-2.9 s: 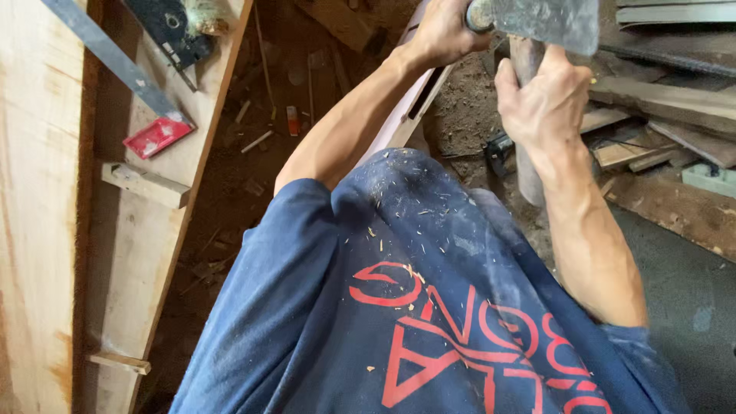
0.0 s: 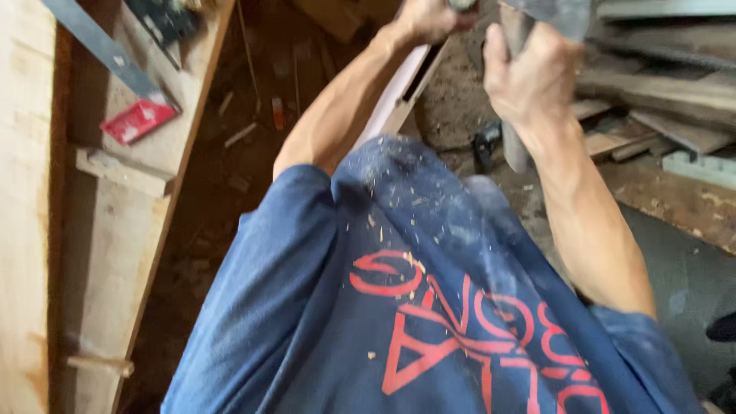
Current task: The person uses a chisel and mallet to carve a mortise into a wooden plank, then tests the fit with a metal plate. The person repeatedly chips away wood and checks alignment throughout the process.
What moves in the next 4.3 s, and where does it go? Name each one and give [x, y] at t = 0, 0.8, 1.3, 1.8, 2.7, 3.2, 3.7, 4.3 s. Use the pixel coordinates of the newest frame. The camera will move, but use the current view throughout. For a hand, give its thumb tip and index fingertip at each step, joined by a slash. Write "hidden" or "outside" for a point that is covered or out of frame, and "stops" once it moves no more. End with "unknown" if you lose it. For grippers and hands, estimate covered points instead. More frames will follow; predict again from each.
hatchet with wooden handle: [520, 40] [522, 57] [496, 68] [495, 79] [553, 112] [502, 58] [512, 68] [507, 67]
right hand: [490, 40]/[511, 40] [499, 53]/[515, 57] [487, 59]/[504, 60] [484, 71]/[501, 66] [528, 106]/[541, 114] [487, 52]/[513, 27] [497, 69]/[510, 70] [493, 65]/[513, 49]

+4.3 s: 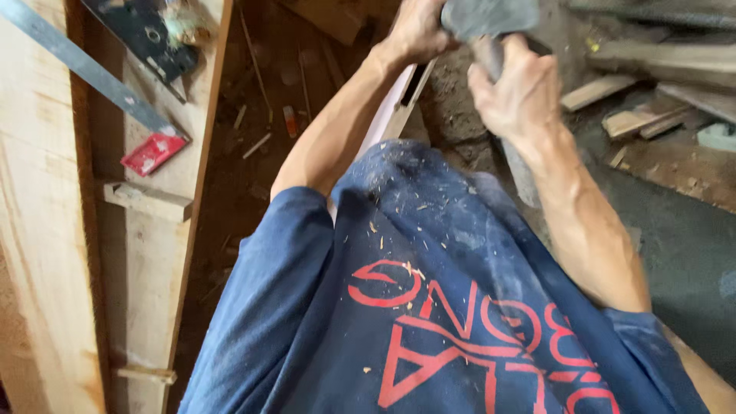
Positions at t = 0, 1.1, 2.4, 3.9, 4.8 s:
hatchet with wooden handle: [492, 62] [485, 72] [456, 96] [334, 104] [478, 118]
wide chisel with metal handle: hidden [436, 31] hidden outside outside
narrow chisel with frayed wooden handle: [182, 20] [182, 20] [182, 20] outside [412, 0]
left hand: [464, 36]/[463, 4] [449, 51]/[452, 21] [425, 73]/[439, 49] [182, 9]/outside outside
right hand: [478, 61]/[496, 43] [467, 80]/[478, 85] [449, 106]/[465, 95] [309, 94]/[313, 98] [472, 95]/[464, 98]

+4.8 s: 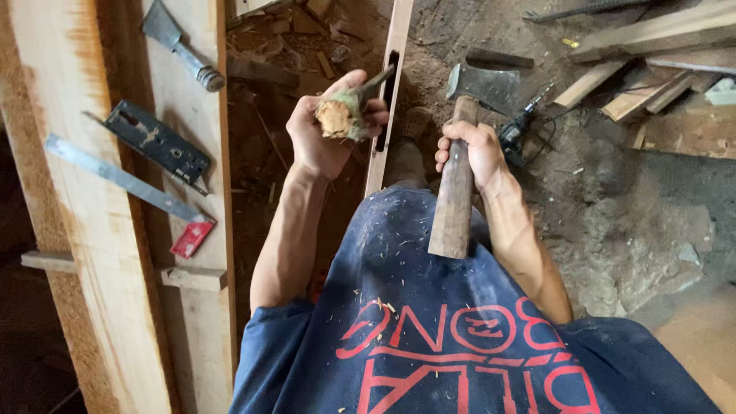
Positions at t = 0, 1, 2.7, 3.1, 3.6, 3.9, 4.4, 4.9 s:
hatchet with wooden handle: [462, 144] [463, 138] [513, 136] [540, 150] [436, 133] [472, 80] [474, 129] [486, 91]
narrow chisel with frayed wooden handle: [351, 107] [373, 68] [424, 31] [424, 77] [413, 62] [415, 34] [411, 32] [406, 30]
left hand: [321, 96]/[361, 73] [396, 48]/[379, 53] [450, 27]/[441, 14] [436, 82]/[432, 57] [430, 73]/[424, 51] [438, 45]/[434, 25] [445, 31]/[436, 13] [426, 41]/[421, 28]
right hand: [451, 128]/[447, 131] [440, 149]/[444, 145] [493, 152]/[508, 125] [481, 149]/[492, 134] [422, 134]/[440, 138] [448, 90]/[463, 93] [454, 136]/[477, 115] [444, 85]/[469, 43]

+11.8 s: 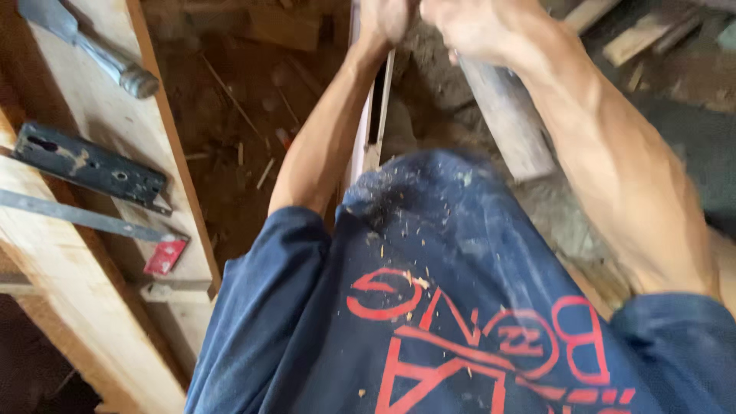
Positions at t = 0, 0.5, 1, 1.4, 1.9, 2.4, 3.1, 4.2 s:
hatchet with wooden handle: [492, 86] [511, 92] [547, 69] [480, 77] [552, 78] [502, 84] [466, 75] hidden
narrow chisel with frayed wooden handle: hidden [392, 64] [391, 37] [390, 16] hidden hidden [391, 22] hidden
left hand: [412, 4]/[413, 4] [417, 29]/[419, 27] [423, 11]/[425, 8] [422, 33]/[422, 26] unknown
right hand: [434, 18]/[440, 15] [457, 21]/[461, 31] [471, 8]/[479, 3] [430, 37]/[438, 20] outside [440, 24]/[449, 23] [429, 51]/[435, 58] unknown

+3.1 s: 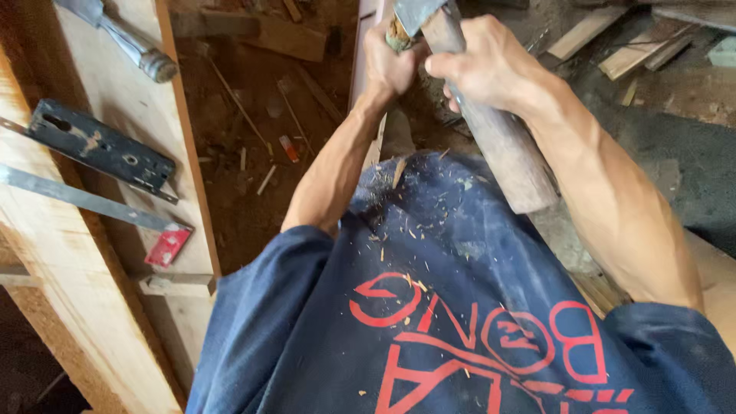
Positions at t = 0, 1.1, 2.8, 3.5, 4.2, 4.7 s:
hatchet with wooden handle: [474, 92] hidden [582, 93] [577, 118] [494, 118] [570, 158]
narrow chisel with frayed wooden handle: [398, 34] hidden hidden hidden [400, 60] [400, 83]
left hand: [424, 46]/[421, 29] [423, 35]/[423, 31] [419, 19]/[417, 25] unknown

